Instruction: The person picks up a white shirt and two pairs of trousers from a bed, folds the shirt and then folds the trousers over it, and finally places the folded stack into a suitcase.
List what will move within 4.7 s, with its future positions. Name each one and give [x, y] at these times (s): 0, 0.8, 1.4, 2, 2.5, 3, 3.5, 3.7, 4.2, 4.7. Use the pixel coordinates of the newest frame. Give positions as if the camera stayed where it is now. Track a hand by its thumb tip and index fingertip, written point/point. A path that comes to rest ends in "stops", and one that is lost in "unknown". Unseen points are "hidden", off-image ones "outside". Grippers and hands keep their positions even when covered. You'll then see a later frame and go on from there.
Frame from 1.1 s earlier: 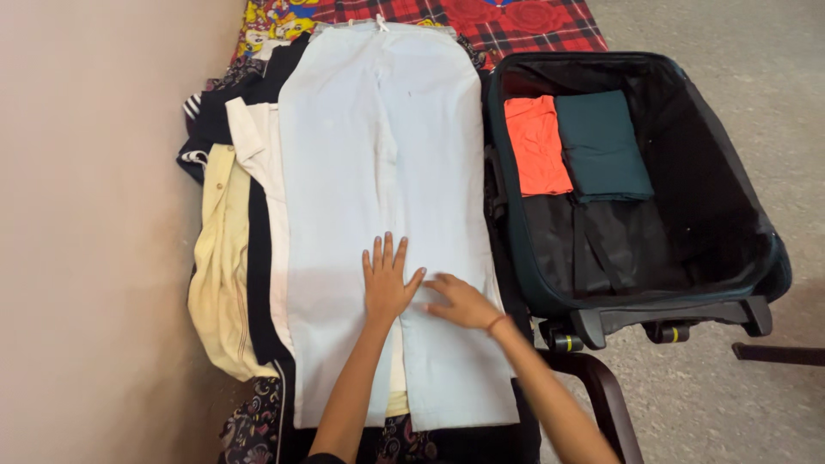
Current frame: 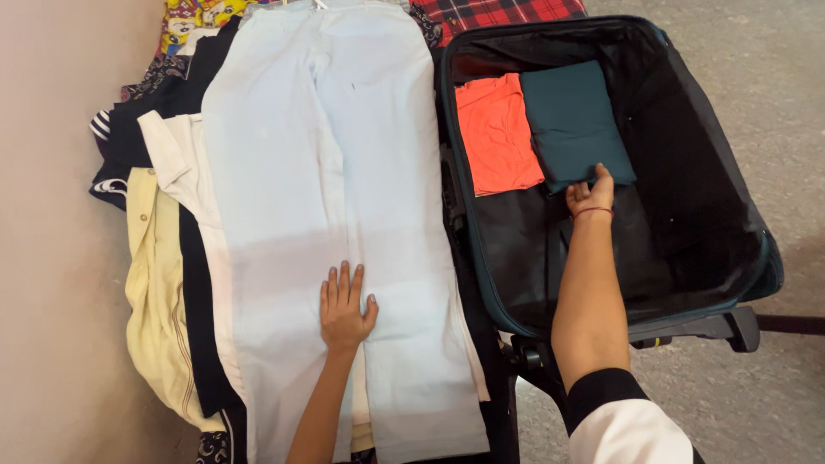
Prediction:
folded dark teal garment: [576, 125] [613, 107] [491, 102] [401, 140] [329, 188] [329, 188] [338, 183] [324, 176] [316, 195] [313, 193]
right hand: [602, 155]/[590, 171] [646, 110]/[626, 106] [593, 113]/[570, 95] [454, 123]/[437, 106] [416, 138]/[443, 96] [323, 207]/[316, 173] [338, 228]/[319, 196] [314, 198]/[313, 168] [303, 246]/[282, 211] [342, 238]/[318, 215]

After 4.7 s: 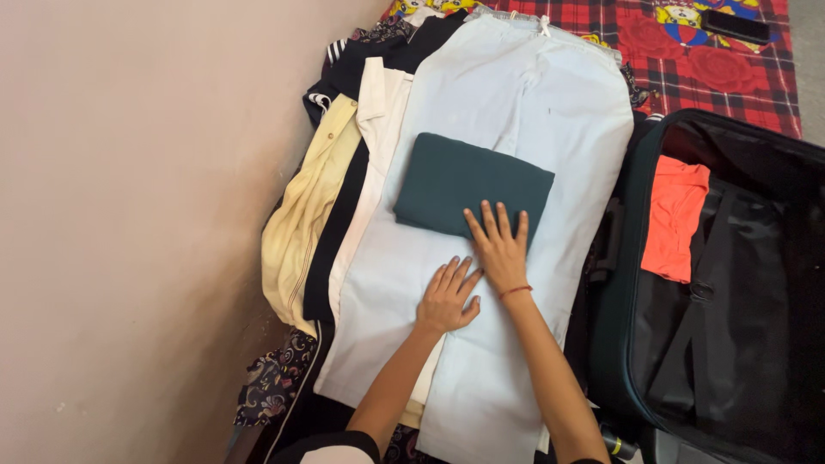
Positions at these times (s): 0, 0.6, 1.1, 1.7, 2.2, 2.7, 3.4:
folded dark teal garment: [474, 188] [474, 198] [480, 197] [506, 237] stops
teal suitcase with black lining: [722, 277] [722, 277] [722, 277] [722, 277] [722, 277] [704, 300] [692, 274]
left hand: [476, 297]/[479, 271] [475, 298]/[477, 271] [476, 298]/[480, 272] [470, 297]/[473, 274] [594, 406]/[613, 372] [624, 386]/[619, 361] [617, 413]/[650, 391]
right hand: [474, 238]/[468, 209] [479, 252]/[485, 224] [502, 236]/[505, 210] [771, 274]/[782, 263] outside outside outside/[813, 409]

